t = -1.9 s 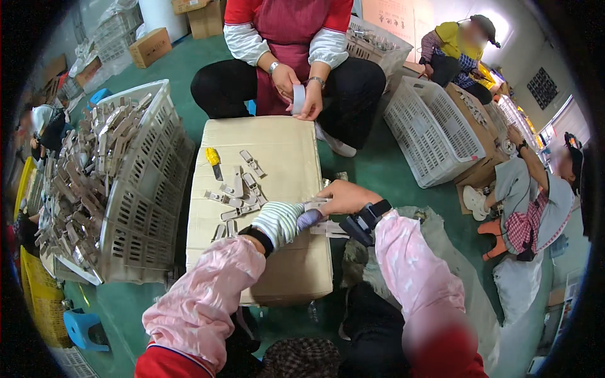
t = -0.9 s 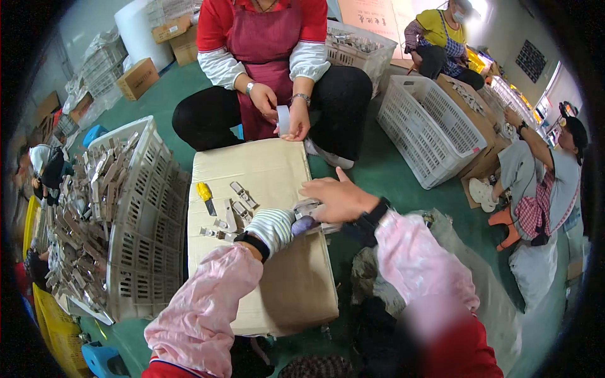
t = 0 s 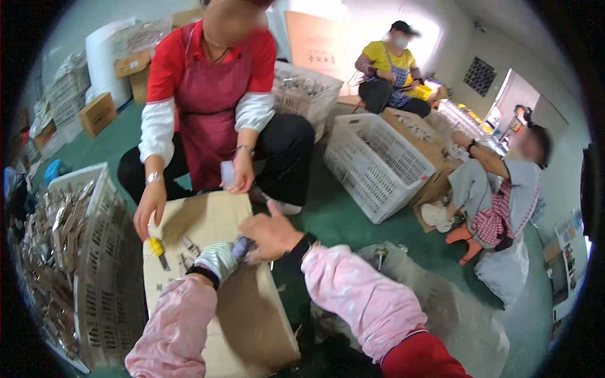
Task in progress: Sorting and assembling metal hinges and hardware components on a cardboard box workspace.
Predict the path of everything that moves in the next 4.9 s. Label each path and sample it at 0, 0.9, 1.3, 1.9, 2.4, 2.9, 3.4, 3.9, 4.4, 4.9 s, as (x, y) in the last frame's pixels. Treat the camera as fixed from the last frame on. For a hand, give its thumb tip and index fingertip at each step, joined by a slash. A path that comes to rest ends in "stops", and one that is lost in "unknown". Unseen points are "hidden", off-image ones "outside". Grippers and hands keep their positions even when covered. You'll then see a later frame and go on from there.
round metal hub with hinged arms: (248, 246) (254, 236) (254, 235) (270, 294) (257, 358) (247, 349) (263, 359) (259, 367) (255, 362) (291, 314)
left hand: (249, 247)/(246, 245) (257, 240)/(245, 244) (258, 244)/(255, 242) (241, 268)/(270, 272) (197, 355)/(276, 373) (197, 355)/outside outside outside outside (234, 352)/(294, 312)
right hand: (259, 260)/(249, 229) (264, 255)/(254, 228) (263, 256)/(253, 226) (292, 281)/(287, 222) (310, 369)/(298, 353) (317, 352)/(304, 346) (312, 356)/(303, 349) (310, 360)/(314, 356) (303, 370)/(274, 340) (302, 343)/(316, 309)

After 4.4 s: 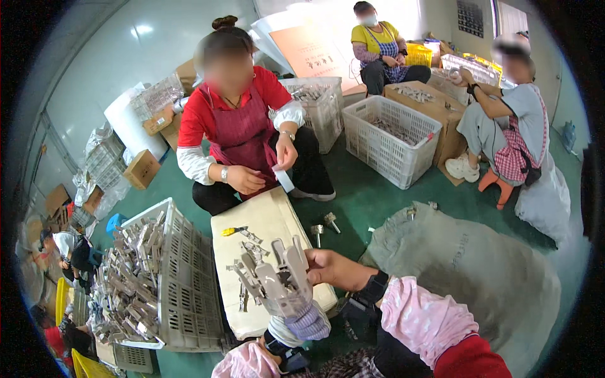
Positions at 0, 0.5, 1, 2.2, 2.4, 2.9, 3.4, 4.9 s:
round metal hub with hinged arms: (277, 277) (300, 245) (278, 265) (273, 281) (271, 287) (267, 291) (267, 281) (119, 248)
left hand: (286, 296)/(289, 319) (262, 269)/(309, 251) (249, 279)/(281, 254) (252, 301)/(249, 248) (250, 298)/(251, 255) (220, 303)/(247, 263) (223, 296)/(243, 256) (124, 252)/(136, 247)
right hand: (305, 277)/(292, 266) (311, 265)/(317, 240) (300, 292)/(305, 252) (282, 311)/(284, 253) (277, 316)/(282, 258) (274, 320)/(278, 263) (276, 313)/(278, 257) (278, 284)/(276, 263)

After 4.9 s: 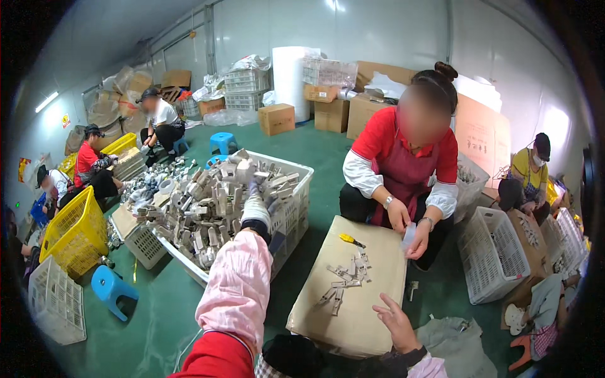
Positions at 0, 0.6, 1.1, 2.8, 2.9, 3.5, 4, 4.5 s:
left hand: (253, 181)/(263, 185) (277, 206)/(281, 210) (384, 257)/(382, 269) (391, 325)/(388, 331) (390, 330)/(387, 336) (380, 353)/(378, 357) (378, 355)/(377, 356) (382, 360)/(381, 359)
right hand: (383, 315)/(385, 297) (379, 319)/(379, 304) (376, 337)/(373, 328) (433, 317)/(430, 312) (434, 317)/(431, 313) (432, 316)/(429, 313) (374, 321)/(385, 295) (344, 270)/(353, 253)

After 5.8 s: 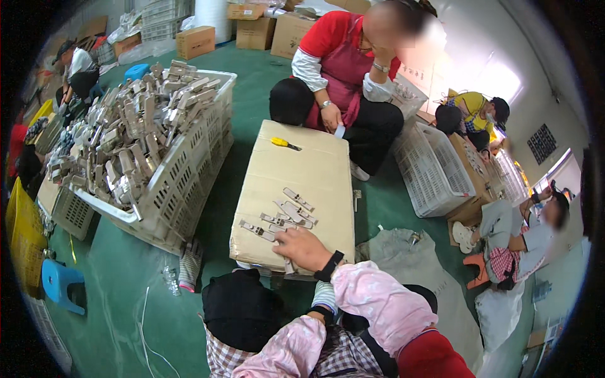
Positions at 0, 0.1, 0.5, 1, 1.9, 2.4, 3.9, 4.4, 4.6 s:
metal hinge: (288, 264) (288, 262) (343, 220) (353, 245) (350, 247) (349, 248) hidden hidden (352, 247)
metal hinge: (298, 199) (298, 199) (298, 199) (298, 199) (298, 199) (298, 199) (288, 198) (328, 220) (325, 222)
left hand: (348, 276)/(349, 268) (346, 275)/(347, 267) (343, 272)/(340, 274) (341, 274)/(338, 276) (340, 274)/(338, 276) (341, 274)/(339, 274) (338, 279)/(335, 279) (343, 274)/(339, 275) (342, 274)/(338, 274)
right hand: (287, 250)/(282, 249) (288, 249)/(284, 249) (355, 223)/(353, 222) (362, 244)/(358, 243) (357, 245)/(354, 245) (356, 247)/(354, 247) (294, 198)/(294, 193) (331, 213)/(329, 209) (335, 220)/(334, 216)

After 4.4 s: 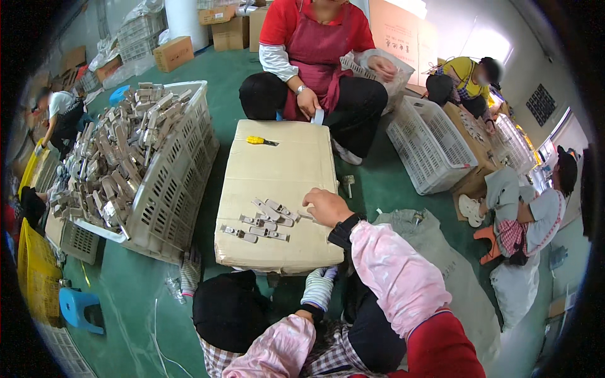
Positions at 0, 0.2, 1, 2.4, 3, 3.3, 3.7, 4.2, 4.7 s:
metal hinge: (308, 215) (307, 217) (336, 213) hidden (334, 226) (334, 226) (337, 226) stops
metal hinge: (267, 210) (267, 210) (267, 210) (267, 210) (267, 210) (267, 210) (267, 210) (262, 210) (338, 199)
right hand: (312, 206)/(309, 203) (317, 213)/(316, 208) (341, 218)/(344, 210) unknown

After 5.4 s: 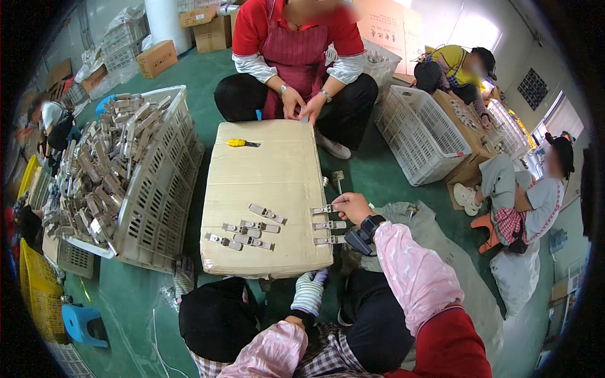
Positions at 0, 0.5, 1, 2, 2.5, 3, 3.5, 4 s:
metal hinge: (268, 214) (268, 214) (268, 214) (260, 196) (330, 191) (320, 196) stops
right hand: (334, 205)/(333, 205) (334, 207)/(333, 207) (333, 209)/(333, 207) (264, 199)/(263, 194) (340, 187)/(340, 185) (330, 192)/(331, 190) (331, 193)/(332, 191) (330, 196)/(332, 196)

